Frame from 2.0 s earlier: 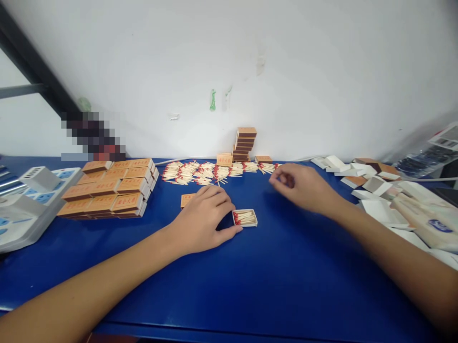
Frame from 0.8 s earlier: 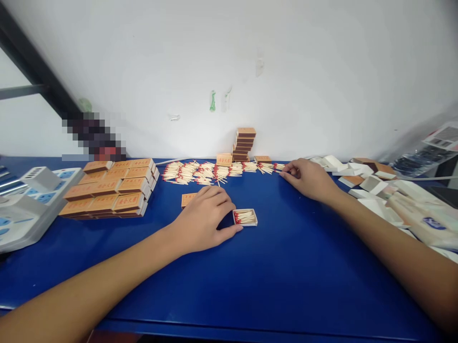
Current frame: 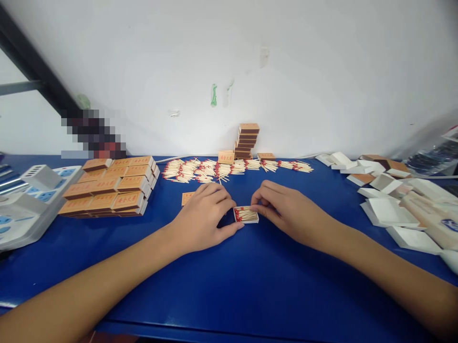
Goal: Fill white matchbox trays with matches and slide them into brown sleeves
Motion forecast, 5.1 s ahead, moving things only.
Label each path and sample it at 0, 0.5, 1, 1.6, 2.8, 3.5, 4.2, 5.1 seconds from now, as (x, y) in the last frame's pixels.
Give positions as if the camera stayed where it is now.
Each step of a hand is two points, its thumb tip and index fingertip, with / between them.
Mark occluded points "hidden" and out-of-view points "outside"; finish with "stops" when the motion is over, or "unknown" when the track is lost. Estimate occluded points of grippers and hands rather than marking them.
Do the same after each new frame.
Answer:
small bunch of red-tipped matches: hidden hidden hidden (300, 171) (281, 183) (250, 211) hidden hidden
right hand: (252, 205)/(254, 209) (256, 210)/(257, 213) (291, 170)/(296, 173) (306, 171)/(307, 174) (280, 182)/(288, 185) (259, 204)/(263, 208) (255, 213)/(260, 219) (251, 213)/(254, 217)

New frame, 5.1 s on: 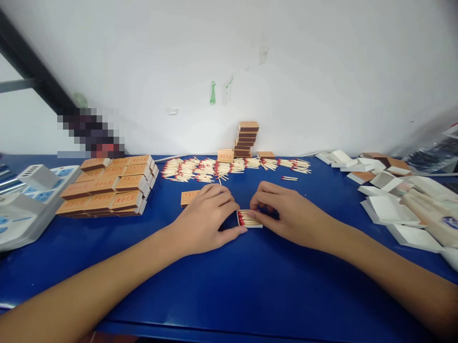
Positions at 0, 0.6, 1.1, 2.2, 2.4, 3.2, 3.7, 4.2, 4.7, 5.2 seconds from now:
white matchbox tray: (250, 219) (249, 219) (249, 219) (250, 208) (251, 204) (253, 195) (252, 197) (251, 197) (252, 207) (249, 208)
brown matchbox sleeve: hidden hidden hidden (224, 205) (224, 202) (232, 200) (231, 199) (232, 199) (234, 206) (234, 208)
left hand: (247, 229)/(240, 215) (247, 229)/(240, 215) (248, 230)/(240, 213) (229, 220)/(230, 200) (230, 215)/(231, 197) (232, 217)/(232, 195) (230, 210)/(232, 195) (231, 211)/(232, 195) (235, 219)/(235, 202) (233, 220)/(235, 203)
right hand: (251, 212)/(254, 216) (251, 213)/(258, 217) (249, 210)/(252, 211) (254, 218)/(246, 204) (254, 213)/(246, 198) (252, 202)/(249, 190) (249, 201)/(245, 194) (253, 198)/(250, 195) (253, 204)/(255, 209) (251, 208)/(253, 215)

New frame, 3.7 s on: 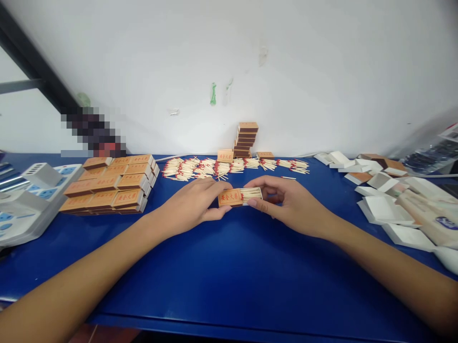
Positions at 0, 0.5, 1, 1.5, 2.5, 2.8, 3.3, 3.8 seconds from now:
white matchbox tray: (250, 196) (250, 195) (251, 206) (248, 207) (247, 197) hidden hidden hidden
brown matchbox sleeve: (230, 198) (231, 198) (233, 205) (233, 207) (234, 199) (234, 192) (215, 186) (122, 196)
left hand: (229, 208)/(231, 194) (231, 210)/(231, 194) (234, 217)/(234, 200) (232, 218)/(234, 202) (234, 213)/(231, 196) (238, 208)/(232, 189) (218, 193)/(213, 182) (119, 194)/(119, 189)
right hand: (247, 200)/(244, 193) (251, 197)/(249, 194) (252, 203)/(253, 208) (250, 207)/(252, 214) (248, 204)/(245, 197) (242, 207)/(234, 190) (256, 192)/(249, 170) (257, 193)/(249, 183)

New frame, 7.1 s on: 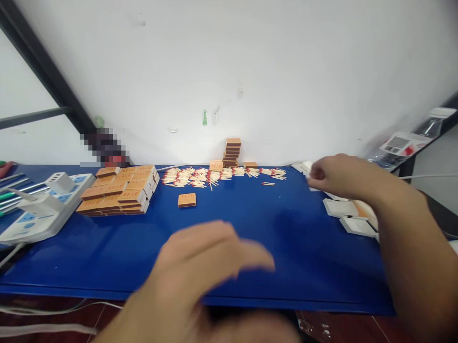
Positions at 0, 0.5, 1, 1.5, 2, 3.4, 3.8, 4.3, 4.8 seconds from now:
white matchbox tray: (313, 184) (238, 207) (238, 206) (236, 202) stops
pair of red-tipped matches: (268, 184) (268, 184) (267, 184) (238, 202) hidden hidden hidden hidden hidden
left hand: (247, 266)/(249, 239) (237, 217)/(228, 193) (234, 212)/(231, 205) (235, 209)/(232, 200) stops
right hand: (309, 183)/(313, 186) (250, 195)/(252, 198) (268, 183)/(273, 187) (247, 197)/(248, 205) (260, 177)/(261, 181) (243, 199)/(244, 203) (250, 182)/(244, 178) (255, 182)/(255, 188) (260, 182)/(263, 187)

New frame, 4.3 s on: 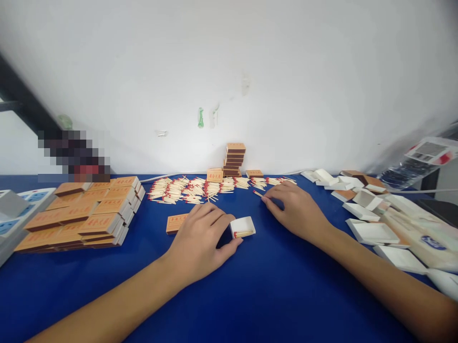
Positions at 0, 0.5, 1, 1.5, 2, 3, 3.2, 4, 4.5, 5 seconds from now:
small bunch of red-tipped matches: (258, 194) (261, 198) (257, 204) (251, 207) (242, 230) hidden hidden hidden hidden hidden
few red-tipped matches: hidden hidden hidden hidden hidden hidden (259, 192) (241, 204) (241, 204) (242, 209)
right hand: (263, 198)/(263, 204) (268, 197)/(273, 202) (264, 204)/(269, 210) (260, 206)/(263, 213) (252, 223)/(252, 230) (265, 190)/(268, 194) (266, 191)/(269, 195) (253, 208)/(247, 203) (251, 208)/(250, 214) (248, 204)/(250, 208)

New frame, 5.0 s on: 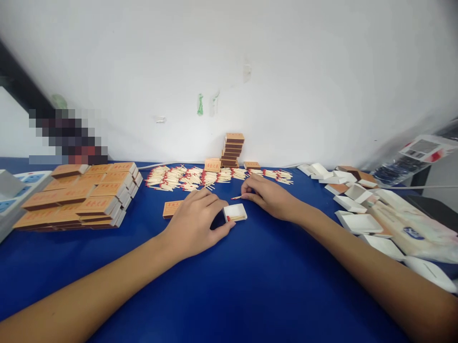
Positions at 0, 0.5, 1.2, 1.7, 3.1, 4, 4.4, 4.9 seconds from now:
few red-tipped matches: (237, 198) (234, 213) hidden hidden hidden hidden hidden hidden
few red-tipped matches: hidden hidden hidden (255, 182) (247, 192) stops
right hand: (243, 193)/(245, 198) (239, 207)/(240, 211) (256, 179)/(261, 182) (260, 182)/(265, 185) (251, 194)/(255, 197) (259, 189)/(255, 189) (259, 189)/(255, 189) (255, 192)/(258, 195)

